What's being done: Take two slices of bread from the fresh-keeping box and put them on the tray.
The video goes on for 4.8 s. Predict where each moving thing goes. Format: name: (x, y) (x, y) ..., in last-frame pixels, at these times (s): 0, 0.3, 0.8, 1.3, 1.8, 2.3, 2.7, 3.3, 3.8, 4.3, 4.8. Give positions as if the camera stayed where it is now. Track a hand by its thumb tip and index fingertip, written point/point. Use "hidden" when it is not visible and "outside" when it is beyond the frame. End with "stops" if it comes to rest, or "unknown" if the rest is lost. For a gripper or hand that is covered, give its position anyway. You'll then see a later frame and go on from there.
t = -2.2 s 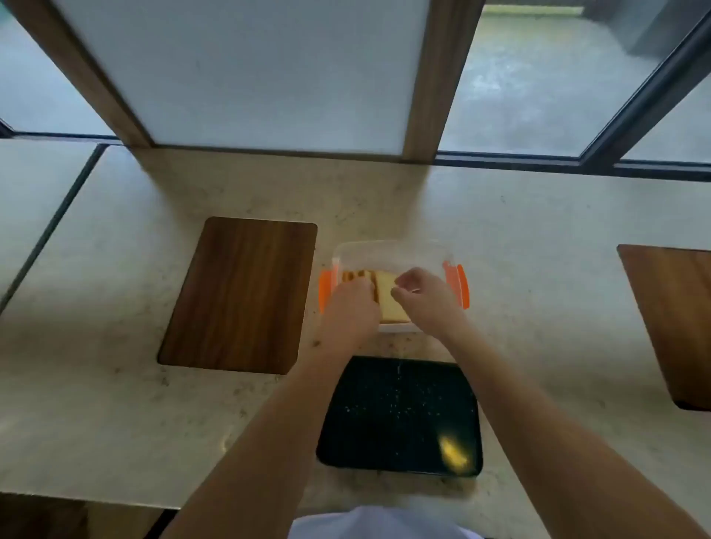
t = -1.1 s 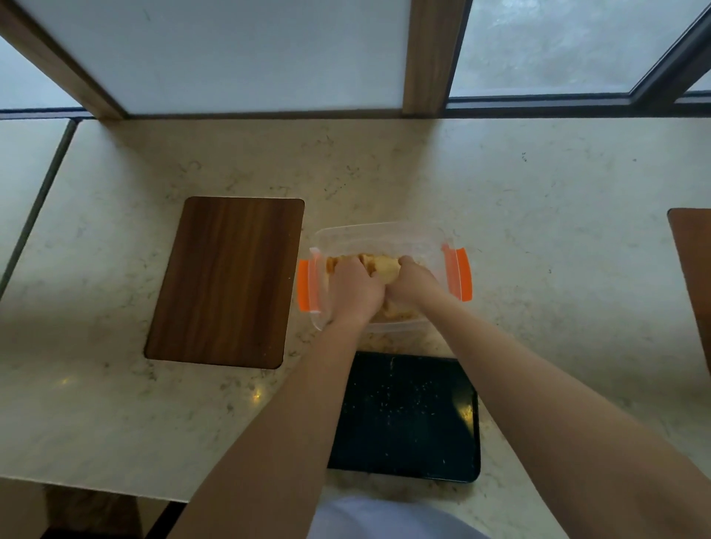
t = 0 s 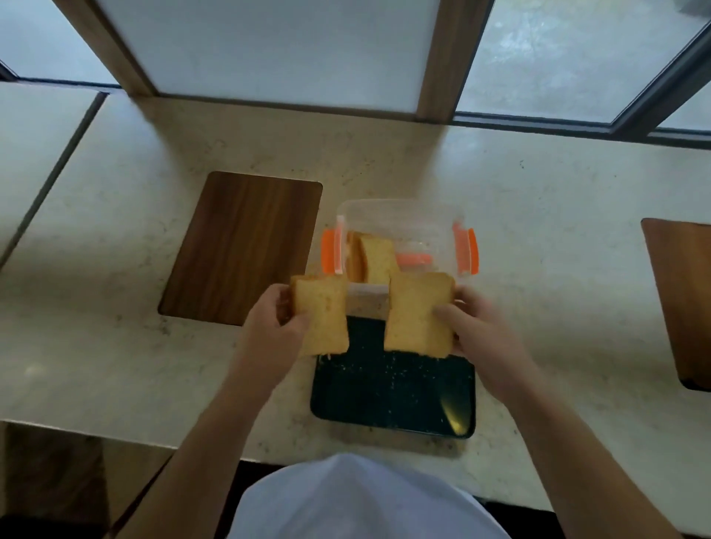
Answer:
pale square bread slice: (420, 315) (381, 365) (350, 353) (349, 350) (346, 340) (358, 341) stops
pale square bread slice: (320, 315) (291, 375) (289, 386) (301, 382) (305, 368) (341, 367) (347, 383) (346, 394) (347, 394) (355, 394) (355, 394)
browned bread heel slice: (355, 257) (355, 257) (355, 257) (355, 257) (355, 257) (355, 257) (355, 257) (355, 257) (355, 257) (355, 257) (370, 252)
left hand: (308, 307)/(308, 293) (277, 369)/(269, 344) (278, 379)/(273, 359) (288, 376)/(284, 353) (292, 361)/(287, 338) (330, 365)/(324, 336) (325, 377)/(320, 375) (321, 390)/(313, 406) (320, 387)/(314, 400) (333, 374)/(313, 384) (385, 245)/(387, 253)
right hand: (432, 304)/(429, 290) (383, 347)/(390, 341) (355, 347)/(358, 318) (369, 377)/(356, 345) (357, 364)/(352, 332) (365, 374)/(364, 370) (371, 373)/(370, 360) (376, 376)/(373, 369) (380, 384)/(372, 369) (383, 354)/(386, 347) (383, 258)/(395, 255)

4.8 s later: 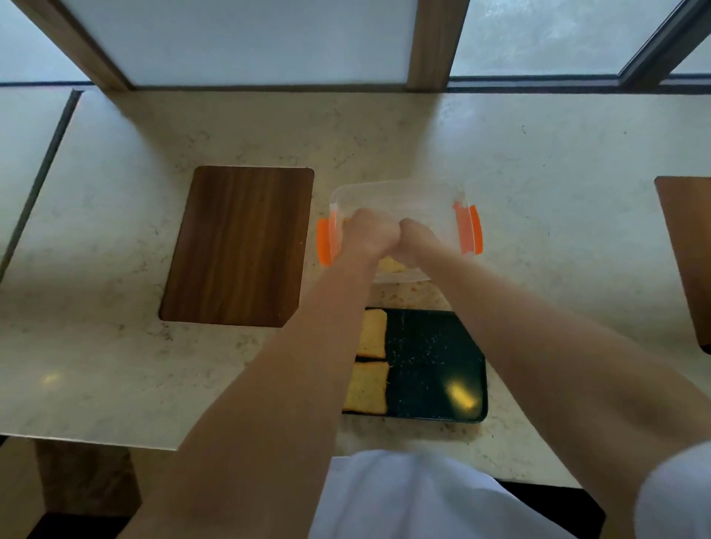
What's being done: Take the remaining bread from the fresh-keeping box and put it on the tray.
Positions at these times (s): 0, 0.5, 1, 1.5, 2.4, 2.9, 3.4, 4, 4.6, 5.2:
pale square bread slice: (390, 247) (403, 247) (416, 247) (416, 250) (421, 212) (491, 310) (465, 389) (456, 352) (452, 350) (457, 356)
browned bread heel slice: (369, 237) (385, 230) (402, 223) (401, 243) (400, 213) (415, 301) (372, 378) (384, 362) (397, 357) (399, 353)
left hand: (383, 231)/(386, 239) (393, 222)/(361, 223) (408, 223)/(388, 218) (414, 236)/(409, 237) (409, 202)/(411, 203) (413, 285)/(403, 270) (372, 366)/(350, 344) (382, 351)/(366, 333) (395, 344)/(379, 325) (400, 342)/(384, 324)
right hand: (383, 244)/(395, 239) (393, 249)/(393, 251) (411, 220)/(412, 238) (407, 220)/(410, 245) (403, 217)/(413, 214) (448, 313)/(456, 298) (455, 385)/(459, 373) (461, 356)/(478, 338) (461, 370)/(449, 318) (455, 361)/(443, 317)

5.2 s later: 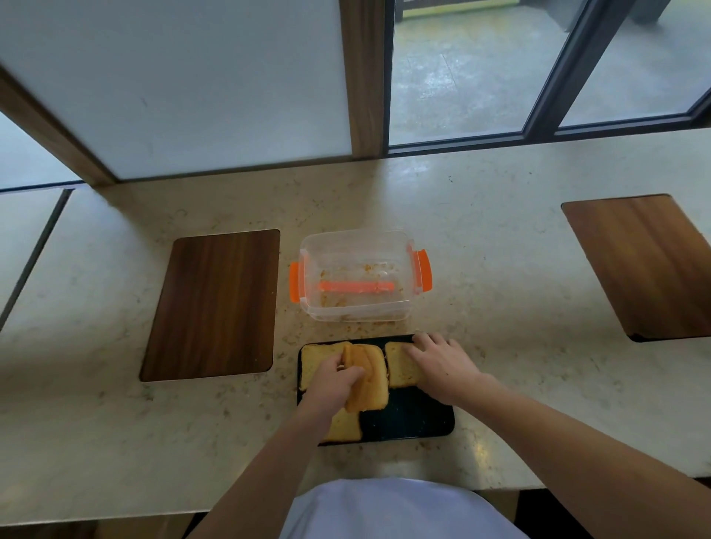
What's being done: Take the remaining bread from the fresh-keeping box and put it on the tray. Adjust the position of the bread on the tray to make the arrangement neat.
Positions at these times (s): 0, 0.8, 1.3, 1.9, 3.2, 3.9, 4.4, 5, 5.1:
browned bread heel slice: (366, 377) (370, 375) (390, 346) (408, 374) (421, 394) (423, 409) (403, 414) stops
left hand: (362, 365)/(349, 352) (366, 364)/(355, 353) (387, 351)/(364, 329) (383, 362)/(378, 355) (393, 400)/(389, 392) (398, 404)/(397, 394) (318, 363)/(306, 355) (320, 371)/(307, 380) (320, 368)/(310, 372)
right hand: (419, 379)/(403, 340) (422, 380)/(410, 332) (404, 367)/(398, 361) (421, 379)/(426, 373) (439, 400)/(442, 382) (435, 418)/(440, 409) (359, 369)/(370, 356) (346, 374)/(364, 358) (346, 373)/(361, 361)

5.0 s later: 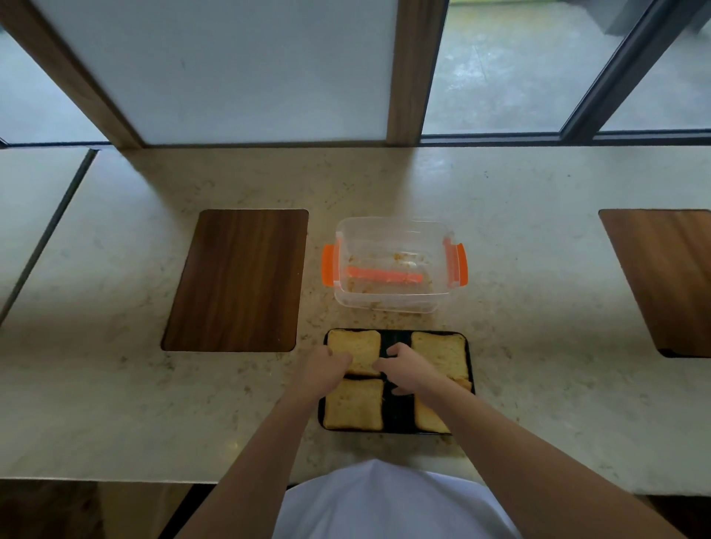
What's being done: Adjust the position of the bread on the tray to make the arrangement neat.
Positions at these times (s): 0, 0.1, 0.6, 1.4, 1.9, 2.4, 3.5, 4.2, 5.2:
pale square bread slice: (354, 351) (355, 352) (372, 352) (372, 353) (372, 353) (373, 353) (373, 354) (360, 353) (356, 354)
pale square bread slice: (354, 405) (354, 405) (354, 405) (362, 404) (380, 404) (372, 397) stops
left hand: (348, 357)/(335, 364) (349, 354)/(338, 356) (366, 355)/(355, 356) (346, 390)/(343, 394) (366, 393)/(355, 385) (362, 366)/(357, 367) (360, 363)/(355, 368) (347, 363)/(343, 370) (424, 350)/(422, 350)
right hand: (372, 363)/(388, 348) (372, 361)/(385, 351) (386, 366)/(395, 356) (377, 411)/(386, 392) (390, 412)/(399, 405) (387, 373)/(397, 360) (381, 374)/(390, 374) (370, 372)/(378, 372) (444, 359)/(453, 346)

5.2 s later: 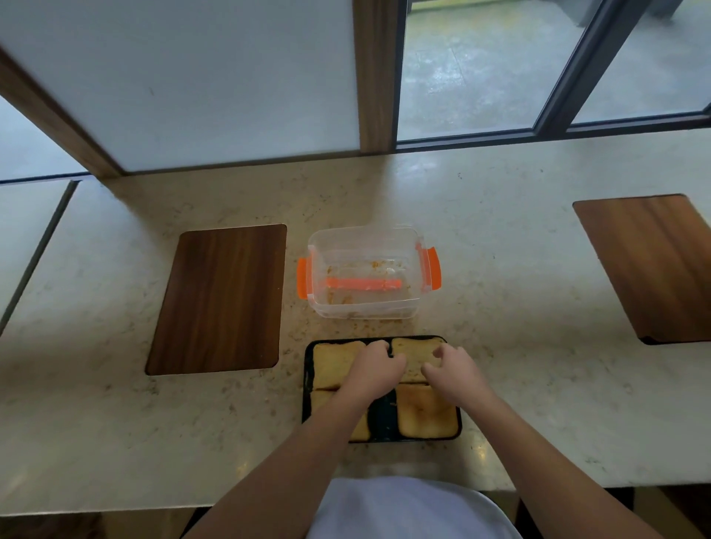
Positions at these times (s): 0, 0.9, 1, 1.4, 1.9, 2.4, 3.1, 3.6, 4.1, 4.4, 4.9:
pale square bread slice: (417, 359) (419, 356) (417, 356) (396, 360) (402, 360) (402, 360) (402, 360) (402, 360) (402, 360) (406, 360) (414, 359)
browned bread heel slice: (427, 411) (427, 411) (427, 411) (427, 411) (427, 411) (425, 409) (404, 411) (404, 411) (404, 411) (413, 412) (418, 411)
left hand: (400, 356)/(398, 356) (415, 352)/(387, 340) (413, 353)/(384, 338) (384, 357)/(370, 340) (392, 362)/(385, 350) (403, 390)/(399, 390) (387, 389)/(386, 396) (391, 373)/(377, 359) (397, 369)/(383, 356) (405, 371)/(390, 362) (409, 370)/(393, 358)
right hand: (423, 364)/(433, 349) (426, 359)/(438, 354) (424, 360)/(437, 354) (404, 362)/(416, 354) (436, 383)/(444, 372) (437, 402)/(444, 397) (413, 400)/(421, 396) (415, 380)/(428, 365) (408, 378)/(423, 360) (416, 377)/(430, 361) (424, 379)/(439, 365)

